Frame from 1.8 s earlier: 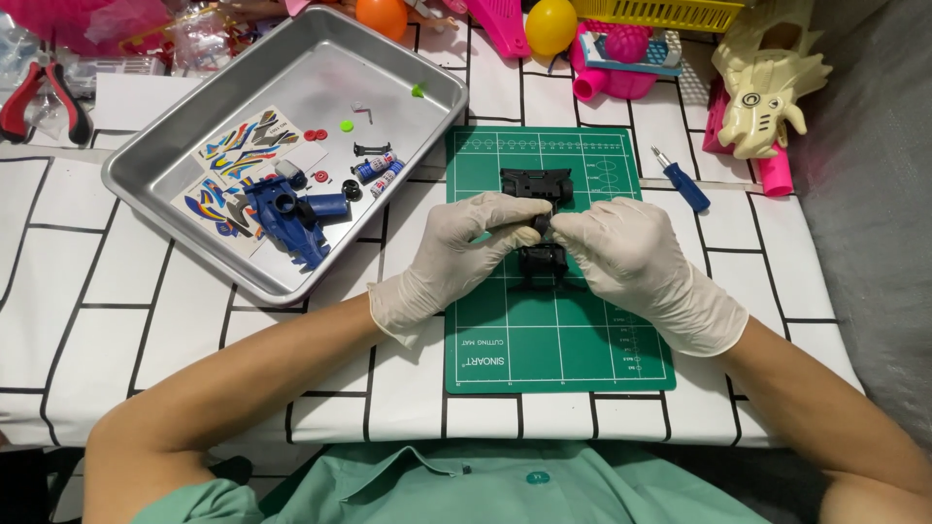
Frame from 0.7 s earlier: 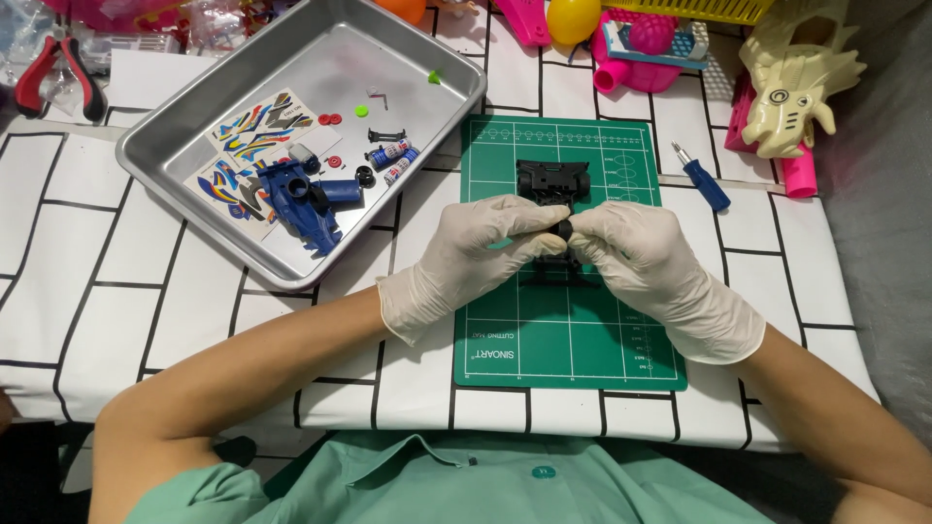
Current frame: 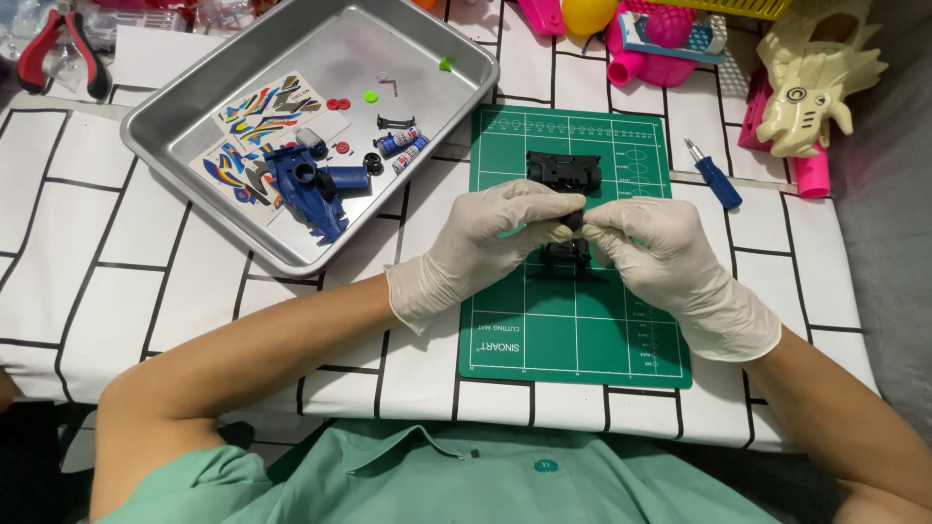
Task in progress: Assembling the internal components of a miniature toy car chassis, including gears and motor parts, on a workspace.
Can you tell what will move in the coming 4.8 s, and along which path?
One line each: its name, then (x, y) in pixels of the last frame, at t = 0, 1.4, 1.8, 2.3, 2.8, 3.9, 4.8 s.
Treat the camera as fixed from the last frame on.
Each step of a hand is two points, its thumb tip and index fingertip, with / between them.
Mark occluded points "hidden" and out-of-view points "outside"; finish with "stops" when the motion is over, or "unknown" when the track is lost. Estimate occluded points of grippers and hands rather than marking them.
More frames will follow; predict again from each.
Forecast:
black toy wheel: (574, 220) (604, 192) (607, 192) (607, 188) (602, 189) (578, 213) (573, 215)
black toy wheel: (373, 163) (373, 163) (373, 163) (435, 150) (563, 180) hidden hidden
left hand: (571, 230)/(579, 196) (301, 180)/(316, 178) (308, 164)/(314, 165) (433, 164)/(449, 162) (565, 192)/(574, 150) (576, 222)/(585, 182) (578, 229)/(584, 190)
right hand: (585, 225)/(581, 234) (616, 198)/(609, 213) (615, 198)/(617, 220) (616, 195)/(618, 217) (609, 190)/(601, 201) (592, 211)/(582, 215) (592, 213)/(580, 221)

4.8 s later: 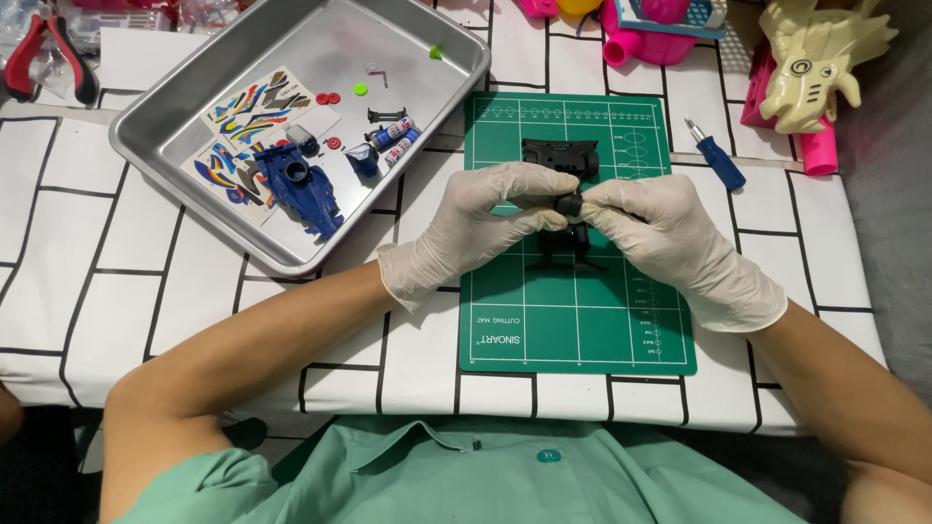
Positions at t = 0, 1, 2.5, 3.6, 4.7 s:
left hand: (574, 218)/(578, 178) (572, 221)/(579, 185) (564, 209)/(570, 178) (569, 223)/(572, 195) (565, 224)/(568, 200)

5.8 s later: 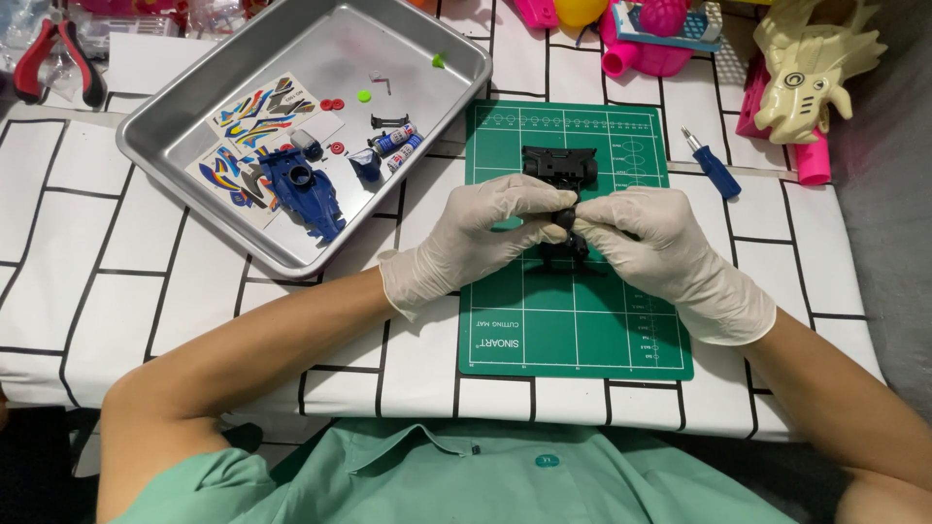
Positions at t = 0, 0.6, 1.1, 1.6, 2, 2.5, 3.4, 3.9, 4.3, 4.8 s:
left hand: (570, 229)/(573, 196) (569, 229)/(577, 190) (580, 228)/(589, 183) (569, 232)/(576, 200) (565, 229)/(573, 198) (560, 223)/(572, 198) (573, 226)/(578, 186) (568, 230)/(575, 202) (576, 215)/(584, 181) (576, 222)/(578, 186)

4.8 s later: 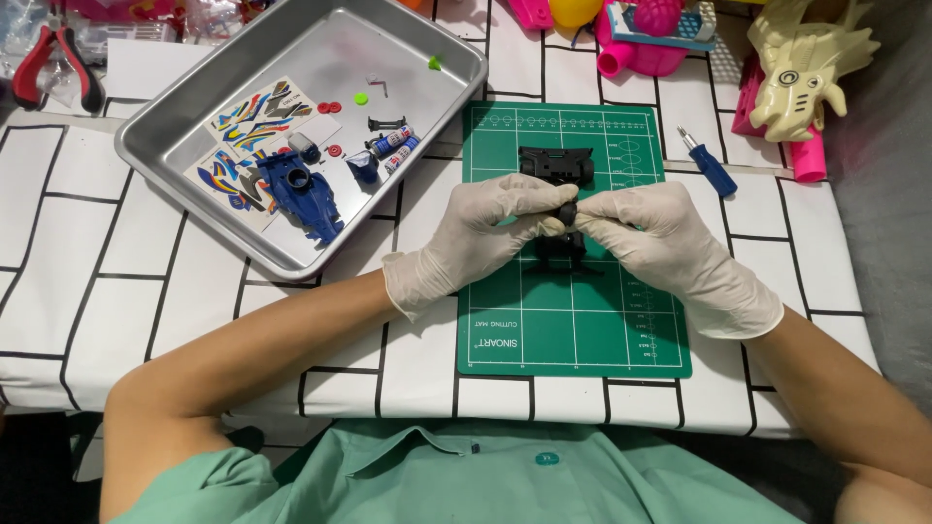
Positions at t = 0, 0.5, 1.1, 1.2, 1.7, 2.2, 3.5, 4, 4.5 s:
black toy wheel: (566, 213) (564, 219) (563, 223) (562, 225) (566, 216) (570, 209) (565, 212) (567, 201) (564, 184)
left hand: (573, 224)/(575, 188) (570, 230)/(570, 197) (566, 233)/(568, 210) (566, 233)/(569, 208) (573, 230)/(572, 193) (575, 218)/(584, 179) (570, 219)/(575, 195) (569, 214)/(578, 170) (569, 204)/(568, 154)
right hand: (585, 216)/(570, 217) (580, 217)/(567, 217) (578, 219)/(564, 224) (579, 220)/(564, 224) (580, 216)/(568, 219) (585, 209)/(576, 211) (582, 211)/(568, 208) (587, 204)/(575, 198) (585, 199)/(578, 194)

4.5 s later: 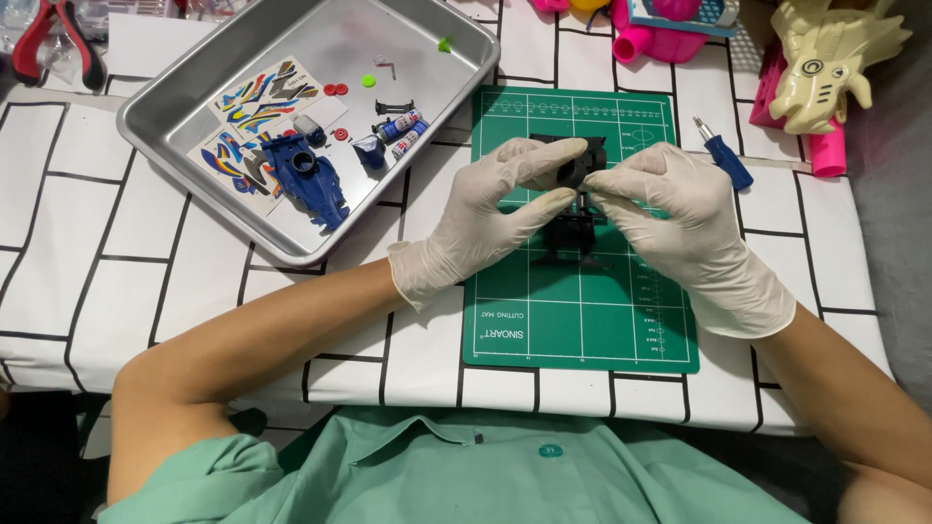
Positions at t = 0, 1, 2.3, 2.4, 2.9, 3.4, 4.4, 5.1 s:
black toy wheel: (577, 172) (581, 186) (627, 197) (627, 198) hidden hidden (634, 168) (637, 163)
thin metal axle: hidden hidden (590, 200) (590, 201) (586, 197) hidden hidden (673, 135)
left hand: (581, 192)/(583, 140) (575, 198)/(578, 126) (574, 208)/(587, 184) (575, 210)/(586, 183) (575, 206)/(574, 179) (559, 180)/(569, 157) (336, 129)/(320, 98) (339, 137)/(323, 88)
right hand: (597, 188)/(591, 182) (581, 195)/(586, 158) (612, 204)/(606, 196) (609, 205)/(605, 198) (607, 204)/(597, 198) (635, 170)/(630, 164) (665, 169)/(648, 97) (701, 143)/(710, 31)

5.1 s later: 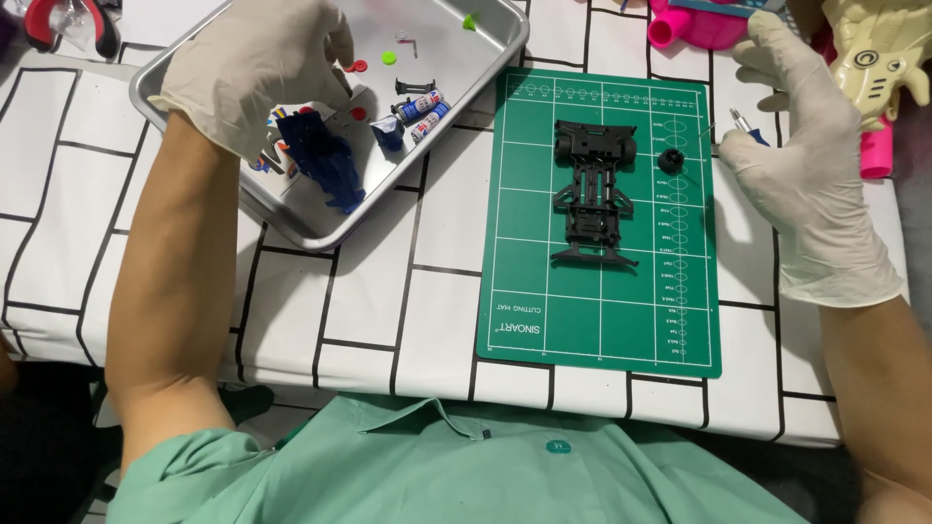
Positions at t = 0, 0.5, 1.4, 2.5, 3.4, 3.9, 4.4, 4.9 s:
small silver motor: hidden (493, 88) (608, 199) hidden hidden hidden hidden hidden
left hand: (356, 118)/(341, 65) (472, 102)/(504, 71) (566, 198)/(672, 166) (527, 243)/(525, 199) (606, 187)/(616, 184) (603, 193)/(612, 194) (577, 208)/(594, 134) (565, 273)/(600, 143)
right hand: (740, 138)/(762, 16) (731, 124)/(742, 66) (627, 193)/(618, 167) (620, 203)/(613, 184) (606, 189)/(621, 185) (619, 178)/(626, 177) (593, 215)/(604, 189) (594, 208)/(600, 206)

